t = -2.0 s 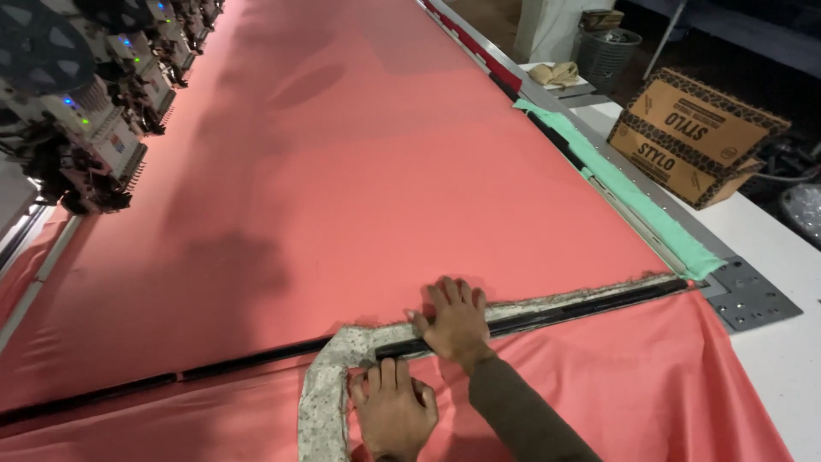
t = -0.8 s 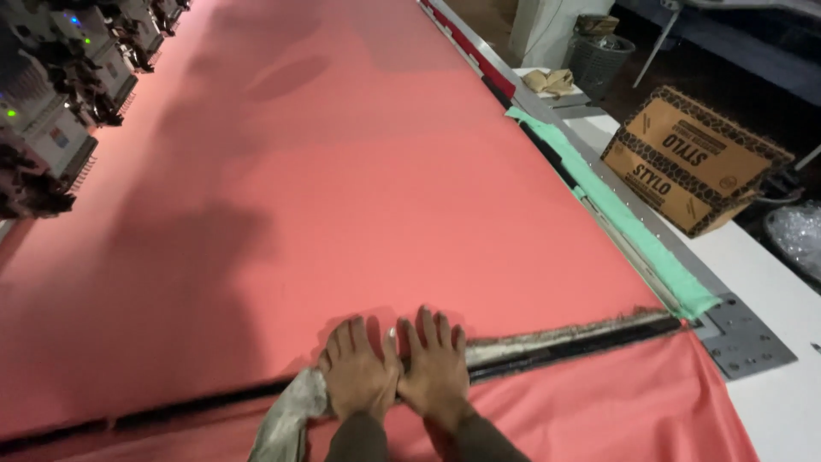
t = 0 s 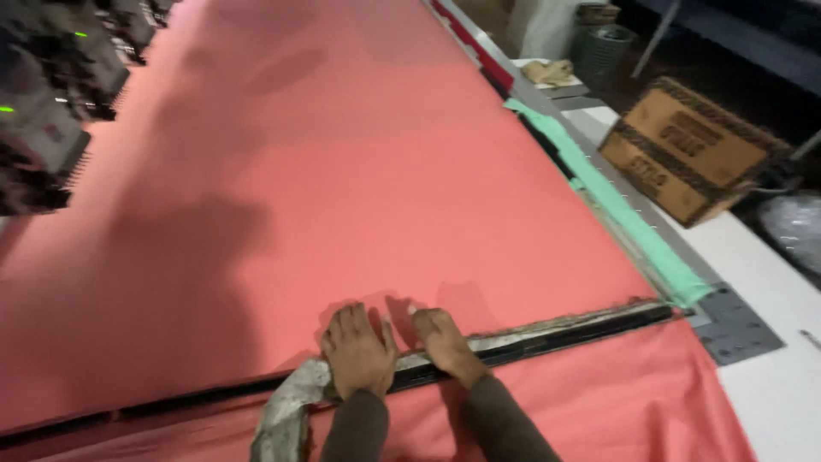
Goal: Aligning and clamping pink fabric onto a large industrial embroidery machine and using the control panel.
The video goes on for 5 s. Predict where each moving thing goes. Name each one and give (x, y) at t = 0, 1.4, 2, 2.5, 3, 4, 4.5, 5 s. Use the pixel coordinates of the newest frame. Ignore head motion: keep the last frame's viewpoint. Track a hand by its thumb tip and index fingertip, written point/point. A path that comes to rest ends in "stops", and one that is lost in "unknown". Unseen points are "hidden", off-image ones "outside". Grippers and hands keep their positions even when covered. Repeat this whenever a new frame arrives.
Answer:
grey cloth strip: (318, 377) (318, 377) (317, 393) (327, 387) (316, 388) (300, 393) (283, 406) (316, 396)
black clamp bar: (430, 370) (441, 372) (437, 368) (397, 386) stops
black clamp bar: (228, 391) (228, 391) (228, 391) (228, 391) (228, 391) (223, 393) (221, 394) (248, 381)
left hand: (386, 326)/(361, 311) (388, 333)/(378, 320) (397, 389)/(391, 356) (324, 391)/(322, 391) (267, 407)/(277, 373) (142, 428)/(149, 408) (205, 403)/(200, 386) outside/(229, 422)
right hand: (412, 315)/(425, 343) (404, 343)/(409, 308) (399, 341)/(407, 331) (312, 452)/(337, 407) outside (211, 425)/(194, 445) (280, 367)/(274, 359) (268, 377)/(266, 363)

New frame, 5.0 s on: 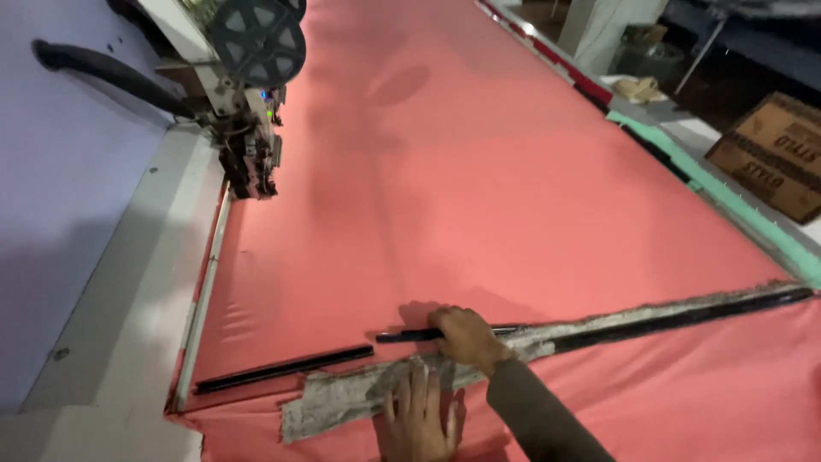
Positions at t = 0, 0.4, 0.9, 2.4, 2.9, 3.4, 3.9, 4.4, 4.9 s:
grey cloth strip: (526, 344) (531, 344) (539, 329) stops
black clamp bar: (449, 334) (465, 318) (480, 348) (467, 358) (475, 357) (480, 363) (467, 359) stops
left hand: (457, 402)/(436, 367) (442, 396)/(418, 367) (432, 392)/(411, 370) (416, 401)/(398, 367) (417, 402)/(401, 371) (423, 320)/(402, 305) (407, 320)/(388, 309) (402, 327)/(393, 317) (406, 332)/(402, 319)
right hand: (441, 337)/(436, 326) (446, 323)/(425, 312) (464, 357)/(439, 349) (430, 331)/(441, 347) (417, 334)/(430, 309) (427, 338)/(433, 310) (548, 303)/(528, 281) (432, 307)/(450, 327) (447, 349)/(451, 353)

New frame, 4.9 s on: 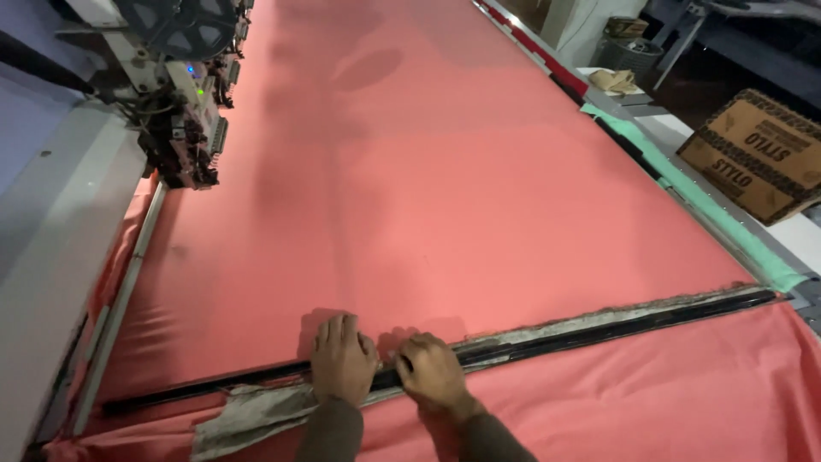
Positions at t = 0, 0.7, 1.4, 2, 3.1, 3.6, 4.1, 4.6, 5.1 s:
black clamp bar: (421, 372) (429, 364) (422, 368) (423, 371) (429, 371) (418, 374) (420, 369) (422, 374) (359, 403)
left hand: (359, 339)/(356, 325) (363, 354)/(362, 349) (401, 422)/(384, 395) (389, 418)/(370, 384) (363, 321)/(344, 313) (368, 321)/(354, 315) (372, 323)/(359, 317) (380, 326)/(374, 328) (338, 404)/(330, 392)
right hand: (403, 357)/(407, 362) (401, 353)/(406, 356) (394, 337)/(407, 354) (383, 339)/(394, 323) (441, 322)/(424, 300) (405, 314)/(413, 337) (380, 339)/(389, 309) (396, 348)/(399, 305) (385, 332)/(395, 302)

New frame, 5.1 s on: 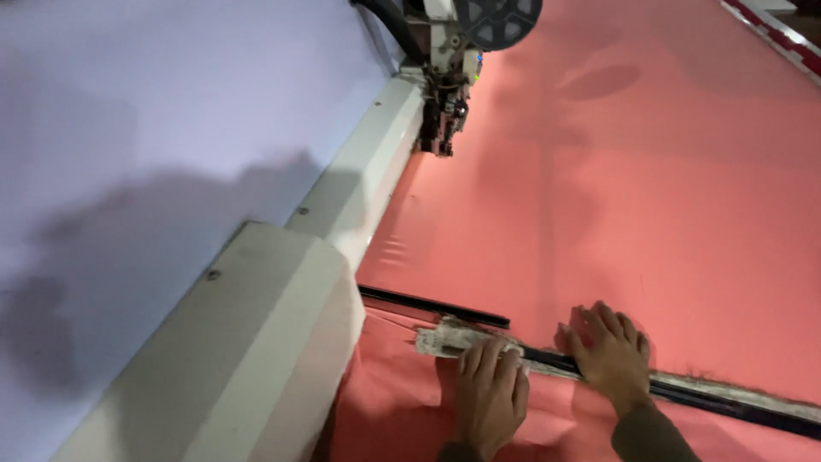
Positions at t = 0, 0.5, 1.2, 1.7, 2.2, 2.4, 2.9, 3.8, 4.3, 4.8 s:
black clamp bar: (430, 305) (420, 310) (465, 329) (439, 328) (436, 331) (438, 332) (439, 332) (436, 334) (427, 337) (426, 328)
left hand: (525, 367)/(517, 355) (478, 388)/(449, 345) (458, 378)/(430, 348) (455, 379)/(441, 355) (448, 381)/(438, 358) (449, 381)/(430, 355) (439, 370)/(403, 343) (436, 388)/(395, 356) (432, 286)/(417, 272) (431, 283)/(412, 263)
right hand: (565, 331)/(579, 309) (458, 314)/(459, 301) (493, 338)/(484, 320) (455, 337)/(447, 323) (455, 349)/(445, 329) (455, 351)/(448, 331) (452, 350)/(446, 330) (433, 311)/(441, 326) (434, 320)/(442, 330) (432, 318)/(439, 333)

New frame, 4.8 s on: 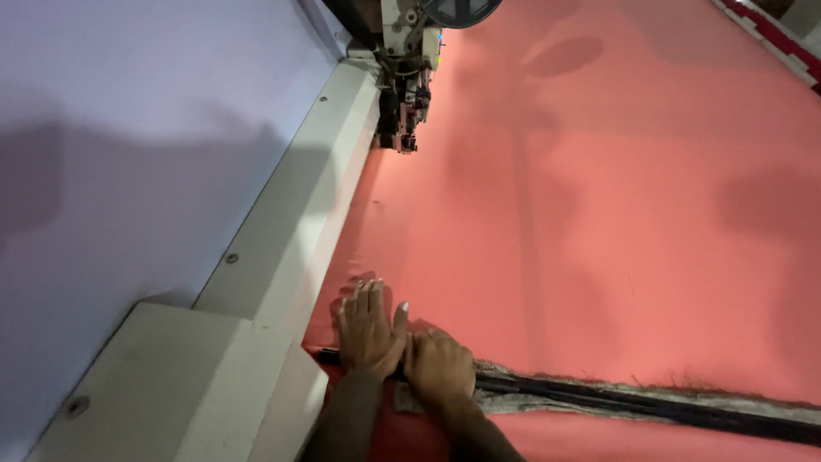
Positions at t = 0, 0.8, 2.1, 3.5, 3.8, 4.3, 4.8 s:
pink fabric sheet: (590, 244) (590, 244) (590, 244) (620, 332) (624, 268) (625, 282) (625, 277)
black clamp bar: (404, 370) (402, 372) (430, 369) stops
left hand: (405, 303)/(382, 281) (406, 303)/(397, 281) outside outside outside outside outside
right hand: (408, 342)/(418, 356) (448, 315)/(456, 350) outside outside outside outside outside

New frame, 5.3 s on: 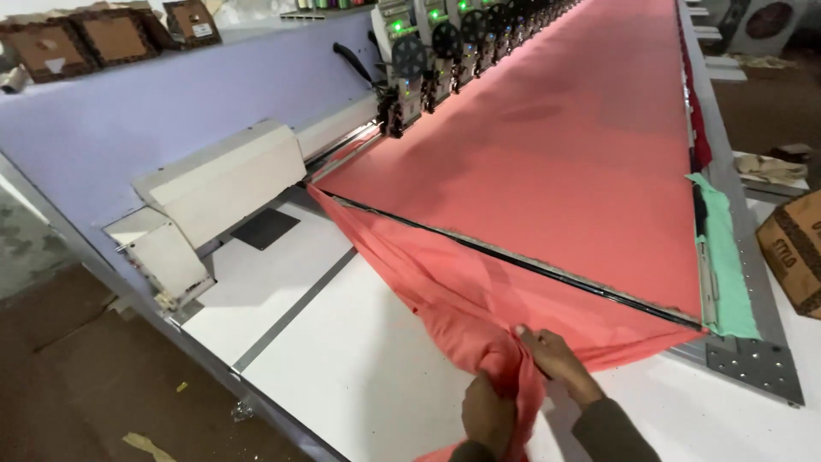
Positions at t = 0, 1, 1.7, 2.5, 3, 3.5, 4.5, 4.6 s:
pink fabric sheet: (513, 231) (510, 224) (532, 227) (534, 207) (542, 215) (524, 222) (613, 240) (613, 240)
left hand: (502, 375)/(504, 378) (504, 339)/(501, 349) (529, 354)/(521, 352) (545, 404)/(549, 405) (556, 399)/(546, 374) unknown
right hand: (509, 324)/(533, 348) (539, 356)/(546, 329) (545, 382)/(543, 377) (576, 331)/(560, 327) (571, 349)/(567, 359) (570, 402)/(574, 416) outside outside

